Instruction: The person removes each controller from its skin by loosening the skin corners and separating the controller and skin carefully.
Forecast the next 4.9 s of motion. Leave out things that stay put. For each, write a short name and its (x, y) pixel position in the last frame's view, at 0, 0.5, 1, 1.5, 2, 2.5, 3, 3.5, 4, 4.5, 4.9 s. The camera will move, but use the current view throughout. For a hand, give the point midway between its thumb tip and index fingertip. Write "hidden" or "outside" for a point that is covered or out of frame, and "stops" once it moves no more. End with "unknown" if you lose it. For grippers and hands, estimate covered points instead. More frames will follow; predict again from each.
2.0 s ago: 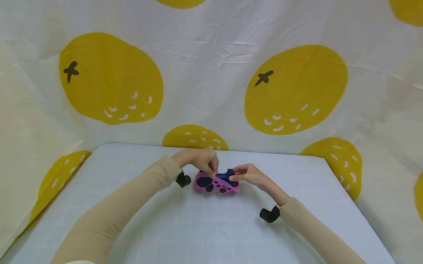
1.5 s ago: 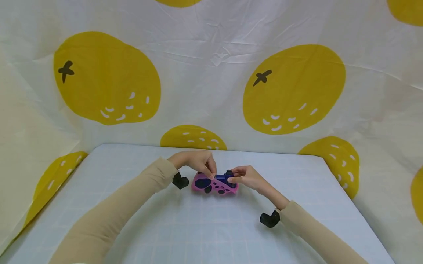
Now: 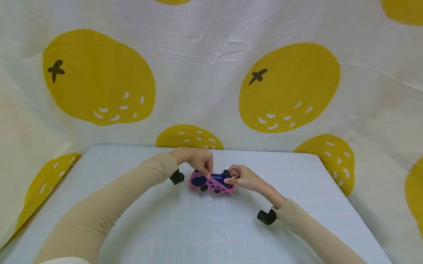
left hand: (208, 180) (207, 180) (206, 180) (205, 180) (204, 179) (202, 179) (201, 179) (200, 177) (200, 177) (196, 176) (194, 177)

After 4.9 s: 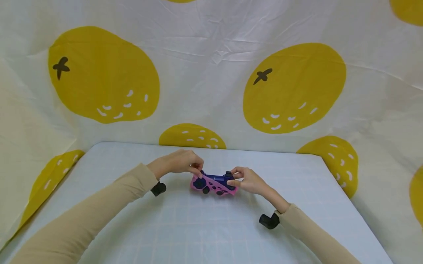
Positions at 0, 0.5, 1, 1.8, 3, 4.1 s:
left hand: (197, 177) (196, 180) (195, 181) (189, 185) (189, 193) (190, 190)

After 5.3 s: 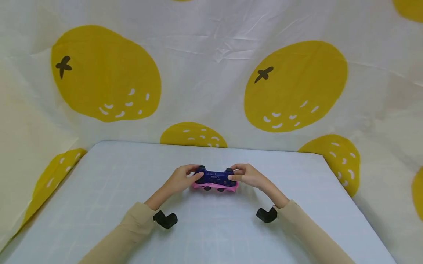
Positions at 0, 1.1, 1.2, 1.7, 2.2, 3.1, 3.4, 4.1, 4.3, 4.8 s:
right hand: (228, 175) (230, 170) (230, 170) (231, 173) (226, 179) (222, 184) (223, 184) (221, 191) (222, 192) (222, 195)

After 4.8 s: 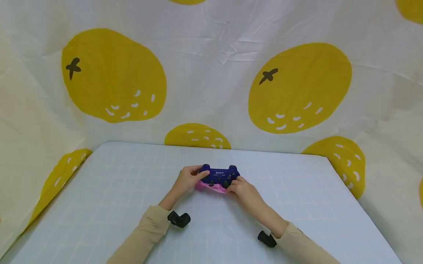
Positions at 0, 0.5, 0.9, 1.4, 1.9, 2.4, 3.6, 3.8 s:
right hand: (227, 195) (229, 193) (219, 189) (215, 187) (215, 186) (214, 188) (213, 195) (216, 193)

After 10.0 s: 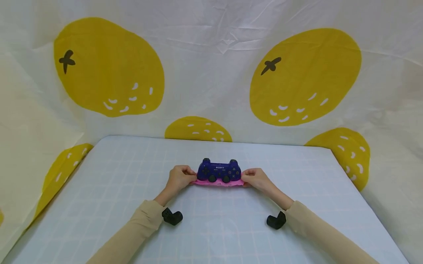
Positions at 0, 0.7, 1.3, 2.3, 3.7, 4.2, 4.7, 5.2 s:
pink silicone controller skin: (218, 183) (219, 184) (219, 180) (216, 178) (217, 180) (217, 177) stops

